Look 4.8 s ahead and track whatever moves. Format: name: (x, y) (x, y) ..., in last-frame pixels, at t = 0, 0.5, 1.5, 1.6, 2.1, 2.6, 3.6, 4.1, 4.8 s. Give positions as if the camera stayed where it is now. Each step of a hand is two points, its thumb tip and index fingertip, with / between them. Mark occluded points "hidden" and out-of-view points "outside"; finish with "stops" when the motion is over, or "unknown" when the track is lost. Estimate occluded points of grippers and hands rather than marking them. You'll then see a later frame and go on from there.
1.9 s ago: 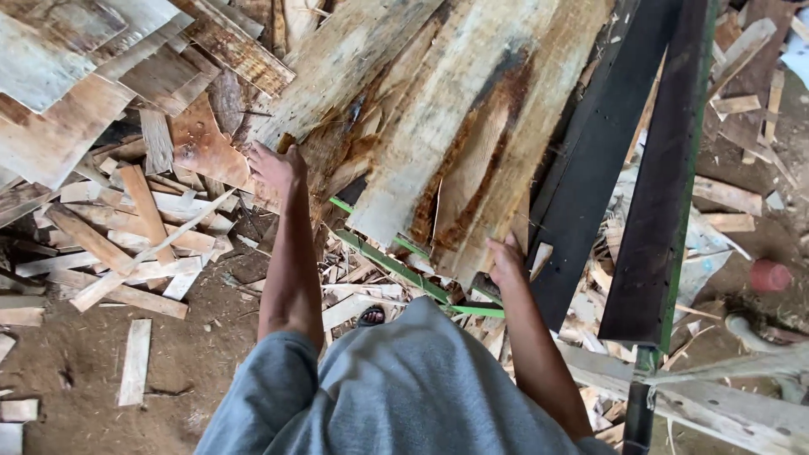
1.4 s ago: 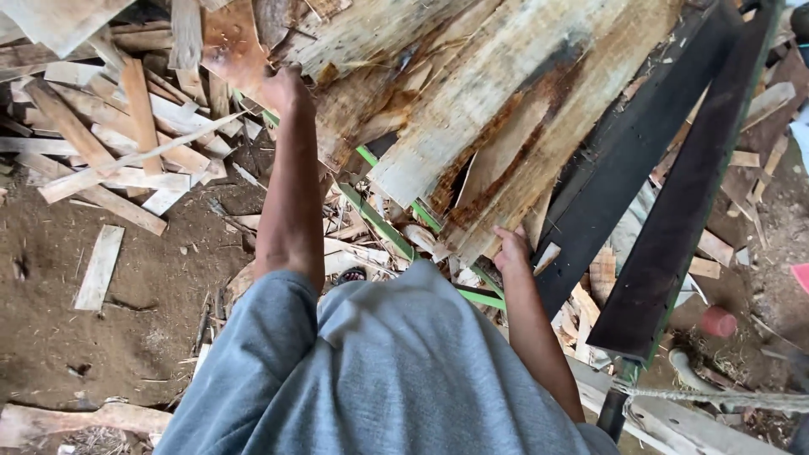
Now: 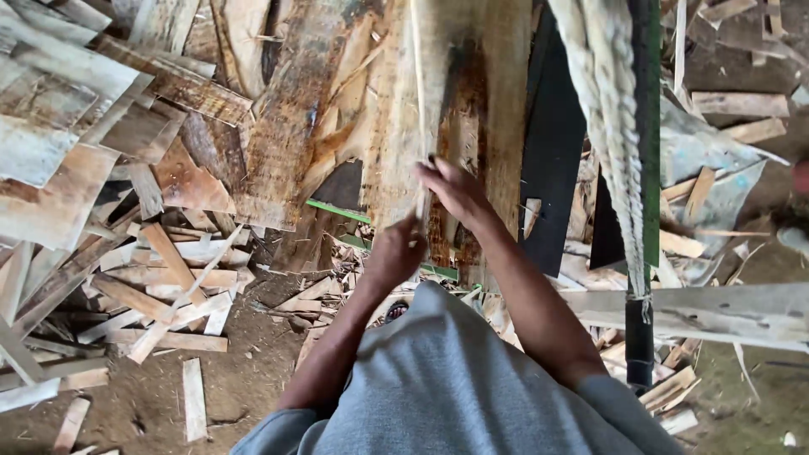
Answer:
long pale veneer strip with a brown knot: (427, 88) (472, 142) (538, 163) (545, 156) (555, 163) (566, 175) (559, 155) (559, 162) (546, 152)
wide whitish veneer strip with a rusty edge: (394, 107) (394, 107) (448, 120) (446, 118) (419, 102) (434, 123) stops
green cutter blade lever with a black handle: (638, 145) (638, 145) (638, 145) (638, 145) (638, 145) (638, 145) (668, 172) (659, 174) (638, 178)
left hand: (419, 235)/(422, 222) (436, 210)/(413, 184) (447, 241)/(427, 213) (424, 241)/(400, 225) (433, 241)/(424, 238) (515, 271)/(515, 244) (528, 213)/(529, 201) (534, 207)/(531, 196) (519, 214)/(520, 199)
right hand: (419, 171)/(422, 175) (482, 242)/(493, 227) (549, 259)/(561, 245) (541, 254)/(558, 238) (555, 252)/(569, 241) (569, 273)/(571, 261) (615, 295)/(628, 276) (606, 293)/(616, 284) (582, 300)/(592, 294)

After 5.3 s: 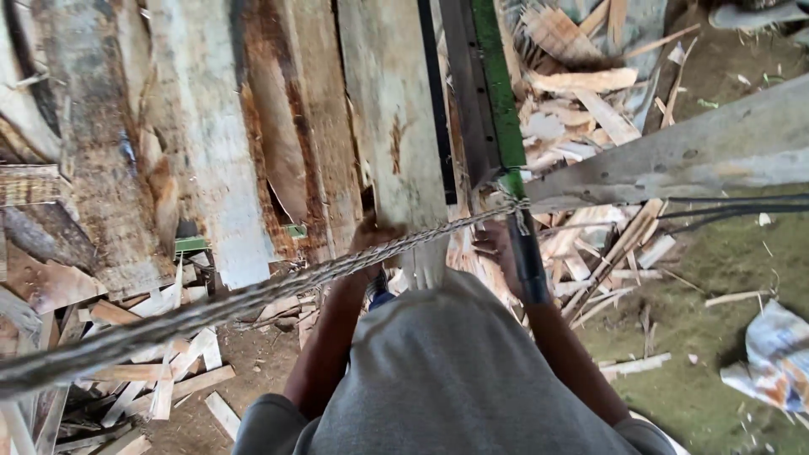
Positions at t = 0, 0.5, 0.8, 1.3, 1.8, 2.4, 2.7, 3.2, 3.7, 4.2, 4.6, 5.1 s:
long pale veneer strip with a brown knot: (394, 107) (393, 67) (408, 81) (375, 110) (404, 104) (408, 111) (405, 114) (400, 114) (400, 105) (406, 106) (395, 118) (395, 112)
green cutter blade lever with a black handle: (484, 82) (484, 82) (484, 82) (484, 82) (484, 82) (467, 91) (463, 86) (449, 93) (454, 98) (460, 96) (454, 113) (481, 94)
left hand: (393, 227)/(382, 210) (433, 162)/(409, 138) (404, 183)/(407, 133) (388, 197)/(387, 199) (395, 185)/(391, 182) (403, 230)/(387, 205) (405, 224)/(388, 200) (404, 221)/(387, 196) (391, 172)/(383, 146) (395, 160)/(378, 137) (367, 150)/(377, 147) (385, 188)/(389, 191)
right hand: (523, 225)/(491, 225) (426, 247)/(442, 213) (396, 274)/(408, 235) (429, 258)/(446, 225) (436, 244)/(435, 240) (495, 257)/(503, 251) (503, 258)/(511, 239) (477, 256)/(491, 237) (486, 254)/(499, 237) (479, 246)/(492, 229) (471, 250)/(483, 239) (446, 247)/(443, 227)

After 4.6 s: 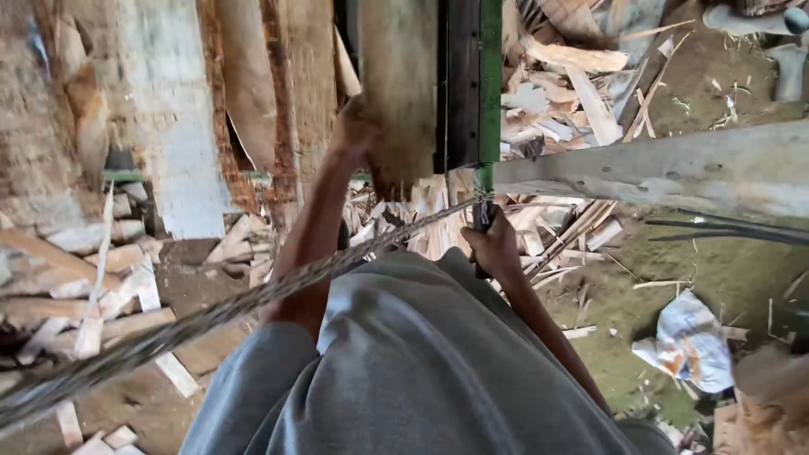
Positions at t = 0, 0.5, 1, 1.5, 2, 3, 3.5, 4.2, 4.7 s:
long pale veneer strip with a brown knot: (399, 70) (408, 64) (432, 80) (348, 85) (221, 101) (224, 96) (200, 103) (230, 79) (242, 96)
green cutter blade lever with a black handle: (471, 76) (508, 58) (508, 58) (508, 58) (504, 99) (475, 97) (478, 98) (481, 94) (469, 112)
left hand: (363, 102)/(373, 101) (381, 150)/(385, 154) (409, 73)/(407, 70) (318, 74)/(316, 60) (258, 107)/(260, 103) (263, 106)/(266, 107) (257, 115)/(259, 110) (291, 89)/(294, 87) (289, 102)/(299, 109)
right hand: (464, 232)/(478, 222) (442, 226)/(440, 204) (435, 257)/(437, 242) (460, 213)/(462, 204) (489, 225)/(517, 177) (465, 225)/(497, 183) (464, 227)/(485, 201) (477, 235)/(488, 227) (450, 246)/(458, 242)

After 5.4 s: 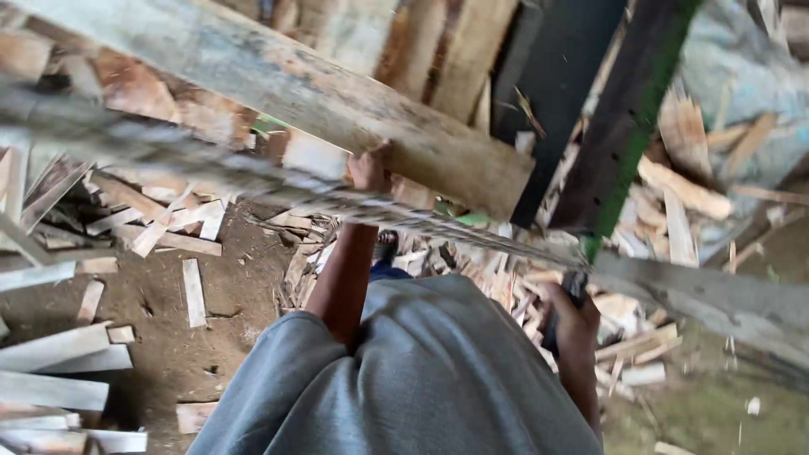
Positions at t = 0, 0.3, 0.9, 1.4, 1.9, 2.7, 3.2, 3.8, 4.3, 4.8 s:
long pale veneer strip with a brown knot: (278, 82) (275, 93) (181, 78) outside hidden hidden hidden hidden hidden hidden
wide whitish veneer strip with a rusty edge: (354, 38) (354, 38) (354, 38) (354, 38) (354, 38) (360, 36) (369, 47) (373, 56) (382, 62) (390, 80)
narrow tan veneer strip with a dark brown edge: (470, 57) (470, 57) (470, 57) (470, 57) (470, 57) (462, 84) (481, 92) (485, 93) (482, 100) (498, 129)
green cutter blade lever with a black handle: (626, 120) (595, 120) stops
left hand: (386, 139)/(384, 138) (359, 162)/(362, 160) (270, 183)/(244, 153) (103, 106)/(70, 101) (318, 162)/(279, 134) (306, 171)/(306, 170) (333, 162)/(337, 165) (330, 168)/(337, 153) (333, 177)/(340, 175) (349, 183)/(353, 184)
right hand: (553, 286)/(552, 290) (519, 271)/(512, 258) (411, 252)/(408, 235) (241, 177)/(243, 153) (406, 210)/(433, 196) (431, 219)/(448, 217) (466, 214)/(473, 206) (487, 218)/(480, 212) (456, 221)/(480, 219) (477, 236)/(484, 235)

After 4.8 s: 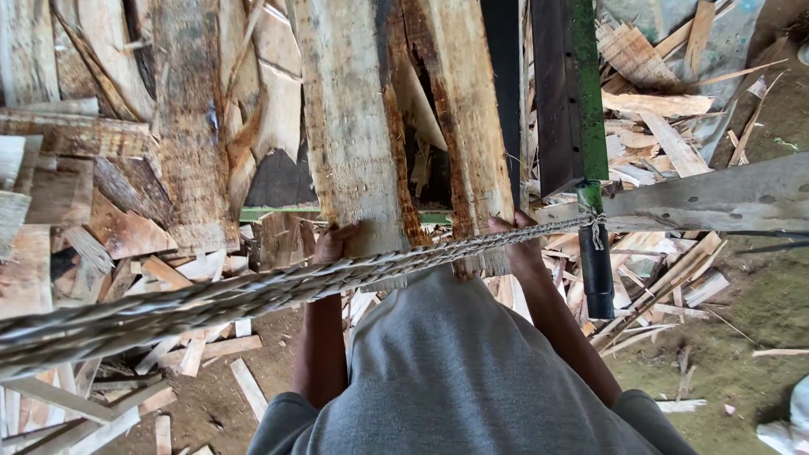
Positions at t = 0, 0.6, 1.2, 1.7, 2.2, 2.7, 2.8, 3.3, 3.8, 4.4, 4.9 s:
wide whitish veneer strip with a rusty edge: (348, 114) (357, 131) (348, 126) (337, 131) (305, 152) (317, 145) (312, 136) (317, 136) (327, 136) (318, 121) (343, 126)
narrow tan veneer strip with a dark brown edge: (468, 114) (470, 114) (479, 110) (483, 108) (454, 108) (447, 115) (451, 111) (455, 97) (429, 89) (446, 98) (471, 87)
left hand: (353, 225)/(357, 224) (365, 209)/(363, 222) (359, 218)/(359, 213) (331, 233)/(332, 235) (314, 245)/(313, 245) (299, 255)/(298, 252) (296, 255)/(295, 252) (291, 260)/(289, 256) (309, 272)/(306, 265) (325, 223)/(323, 222) (346, 235)/(357, 231)
right hand: (492, 220)/(499, 216) (499, 222)/(501, 209) (517, 219)/(517, 215) (542, 247)/(540, 247) (526, 217)/(522, 211) (516, 263)/(506, 256) (536, 274)/(520, 263) (535, 272)/(523, 265) (466, 199)/(455, 195) (492, 223)/(506, 225) (481, 202)/(479, 196)

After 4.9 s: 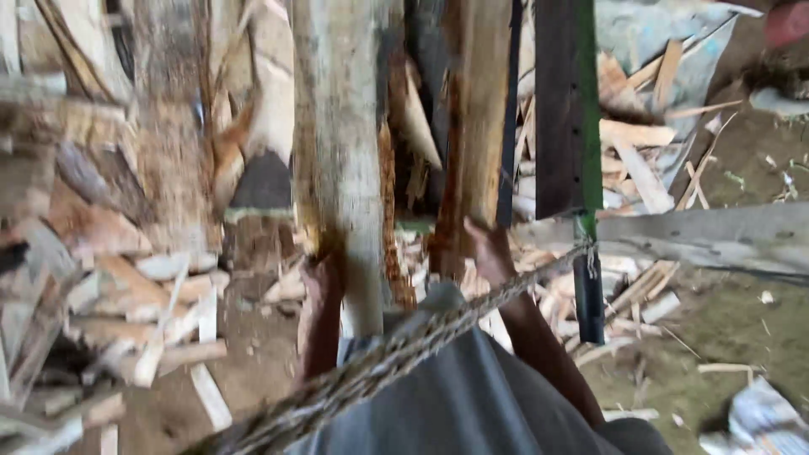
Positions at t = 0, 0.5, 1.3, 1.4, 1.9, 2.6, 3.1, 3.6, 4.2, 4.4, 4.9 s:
narrow tan veneer strip with a dark brown edge: (478, 114) (480, 129) (490, 122) (489, 120) (491, 125) (489, 132) (469, 138) (484, 112) (465, 152) (470, 155) (484, 166)
green cutter blade lever with a black handle: (568, 107) (568, 107) (577, 119) (579, 120) (567, 128) (525, 141) (570, 142) (587, 135) (579, 138) (586, 142) (585, 145)
left hand: (334, 248)/(344, 245) (376, 232)/(369, 236) (470, 232)/(464, 226) (473, 225)/(467, 219) (474, 218)/(469, 212) (473, 205)/(471, 201) (444, 235)/(424, 210) (476, 207)/(468, 181) (444, 233)/(446, 217) (443, 230)/(440, 210) (464, 236)/(456, 216)
right hand: (472, 224)/(470, 217) (479, 276)/(478, 258) (568, 295)/(575, 277) (570, 293)/(580, 274) (557, 287)/(566, 271) (510, 283)/(519, 269) (556, 291)/(565, 289) (570, 290)/(579, 289) (567, 291)/(577, 286) (566, 290)/(577, 288) (569, 291)/(577, 293)

